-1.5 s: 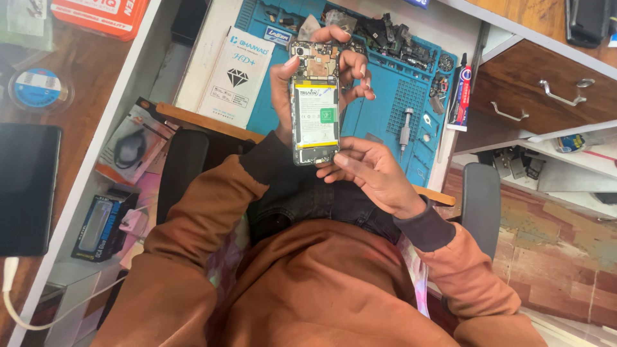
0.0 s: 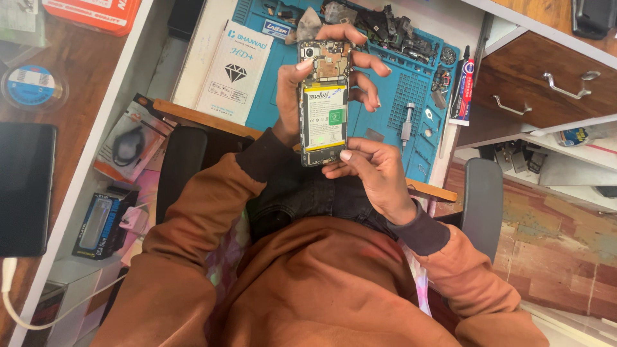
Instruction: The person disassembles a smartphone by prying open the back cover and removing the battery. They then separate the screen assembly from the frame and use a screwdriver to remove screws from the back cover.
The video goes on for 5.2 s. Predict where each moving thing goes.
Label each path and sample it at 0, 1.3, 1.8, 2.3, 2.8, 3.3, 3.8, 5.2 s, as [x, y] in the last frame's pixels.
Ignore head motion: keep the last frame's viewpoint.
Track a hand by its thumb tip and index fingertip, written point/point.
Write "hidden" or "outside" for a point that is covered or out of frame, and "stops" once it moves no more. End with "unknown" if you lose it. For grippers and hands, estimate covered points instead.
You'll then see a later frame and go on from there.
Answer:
opened smartphone with exposed battery: [324, 103] [325, 108] [313, 102] [315, 103] [311, 102] [308, 108] [305, 114] [310, 124]
left hand: [304, 63]/[355, 40] [305, 69]/[352, 49] [288, 58]/[336, 39] [292, 65]/[338, 43] [276, 57]/[323, 33] [266, 72]/[319, 37] [256, 71]/[317, 34] [268, 100]/[323, 47]
right hand: [344, 152]/[329, 146] [347, 153]/[333, 147] [350, 150]/[329, 139] [344, 152]/[327, 145] [351, 156]/[334, 135] [365, 159]/[348, 135] [375, 169]/[346, 149] [368, 172]/[351, 161]

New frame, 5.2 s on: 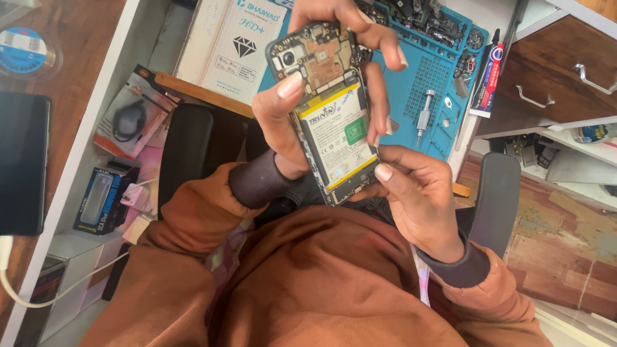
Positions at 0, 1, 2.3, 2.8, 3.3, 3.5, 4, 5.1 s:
opened smartphone with exposed battery: [329, 113] [333, 115] [352, 90] [350, 91] [348, 86] [350, 86] [341, 119] [359, 130]
left hand: [290, 85]/[356, 24] [297, 93]/[361, 37] [371, 66]/[390, 21] [372, 74]/outside [363, 64]/[381, 9] [376, 57]/[385, 9] [262, 83]/[384, 30] [364, 108]/[371, 100]
right hand: [385, 168]/[366, 154] [384, 168]/[368, 158] [391, 159]/[384, 137] [390, 162]/[385, 141] [384, 155]/[376, 133] [384, 149]/[373, 131] [401, 166]/[375, 154] [397, 153]/[391, 139]

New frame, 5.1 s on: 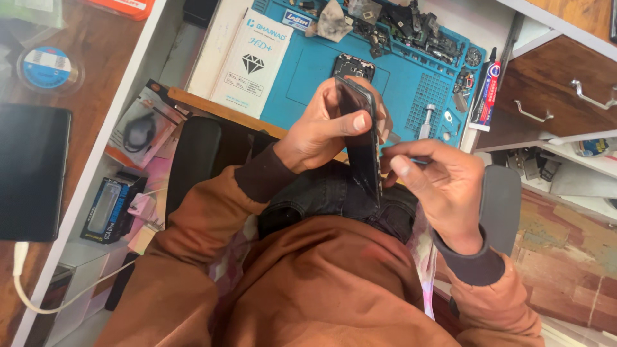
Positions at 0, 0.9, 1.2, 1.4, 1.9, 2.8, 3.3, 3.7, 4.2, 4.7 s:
left hand: [365, 119]/[372, 112] [383, 132]/[388, 125] [381, 133]/[387, 126] [383, 135]/[387, 129] [380, 138]/[386, 131] [382, 139]/[387, 132] [380, 140]/[386, 131] [380, 136]/[384, 131] [378, 136]/[383, 129] [379, 136]/[384, 126]
right hand: [398, 162]/[392, 149] [390, 163]/[388, 157] [390, 163]/[389, 158] [389, 164]/[388, 159] stops

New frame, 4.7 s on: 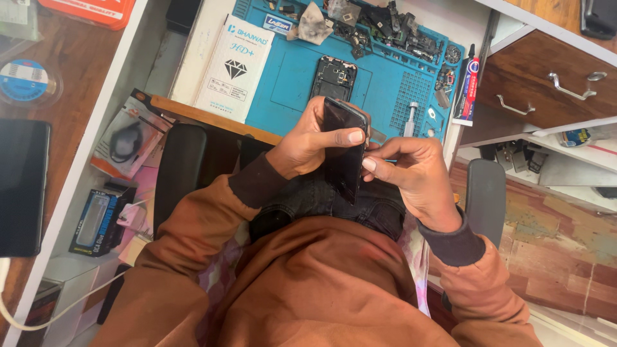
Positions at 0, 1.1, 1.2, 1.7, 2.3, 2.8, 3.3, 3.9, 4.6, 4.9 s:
opened smartphone with exposed battery: [343, 148] [342, 148] [342, 148] [342, 147] [340, 146] [338, 144] [331, 131] [332, 117] [362, 97] [375, 106]
left hand: [359, 135]/[364, 125] [359, 134]/[362, 126] [358, 134]/[362, 127] [357, 133]/[362, 128] [353, 125]/[356, 124] [349, 120]/[353, 118] [335, 91]/[342, 97] [321, 68]/[342, 74] [327, 75]/[352, 76] [359, 114]/[367, 95]
right hand: [370, 163]/[369, 160] [369, 163]/[368, 160] [368, 163]/[368, 160] [368, 162]/[368, 161] [369, 157]/[366, 156] [367, 154]/[363, 153] [363, 155]/[354, 148] [346, 167]/[345, 157] [355, 153]/[358, 149] [358, 146]/[381, 100]

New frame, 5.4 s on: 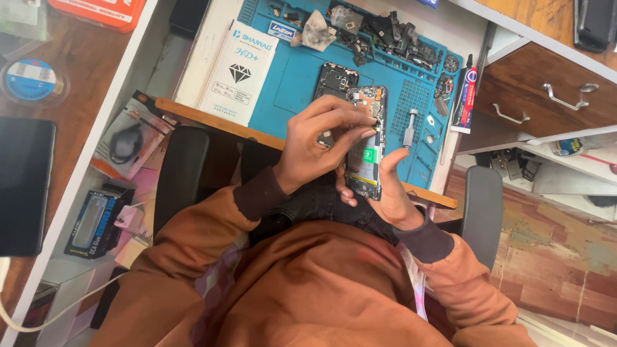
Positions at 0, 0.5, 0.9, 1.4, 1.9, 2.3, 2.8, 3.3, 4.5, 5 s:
opened smartphone with exposed battery: [365, 142] [360, 146] [380, 133] [410, 124] [444, 129] [446, 133] [372, 121] [334, 129] [357, 147] [356, 147]
small flat gray pry tool: [378, 140] [378, 140] [378, 140] [378, 140] [378, 140] [378, 140] [377, 141] [377, 142] [402, 144] [400, 144]
left hand: [365, 133]/[368, 119] [353, 126]/[358, 112] [364, 147]/[368, 142] [383, 182]/[390, 171] [392, 180]/[390, 173] [392, 184]/[388, 181] [359, 129]/[354, 96] [342, 107]/[343, 83] [381, 173]/[369, 128] [378, 171]/[367, 127]
right hand: [406, 152]/[343, 167] [387, 164]/[342, 164] [430, 142]/[352, 132] [452, 140]/[407, 98] [455, 162]/[440, 108] [448, 179]/[444, 110] [386, 150]/[403, 110] [385, 140]/[387, 130] [410, 148]/[417, 135] [408, 146]/[413, 136]

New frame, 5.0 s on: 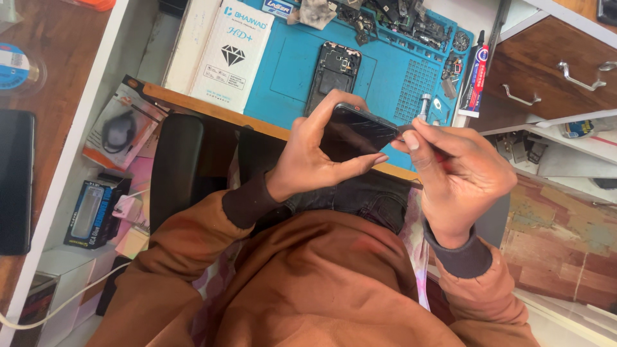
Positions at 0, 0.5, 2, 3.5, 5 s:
opened smartphone with exposed battery: [357, 135] [356, 135] [440, 101] [431, 100] [430, 101]
small flat gray pry tool: [405, 131] [399, 131] [479, 96] [461, 94] [463, 99]
left hand: [380, 161]/[368, 113] [374, 158]/[362, 116] [444, 117]/[452, 68] [430, 116]/[452, 78] [434, 117]/[454, 76]
right hand: [414, 134]/[420, 123] [408, 132]/[411, 122] [495, 102]/[490, 87] [493, 96]/[473, 92] [473, 109]/[476, 98]

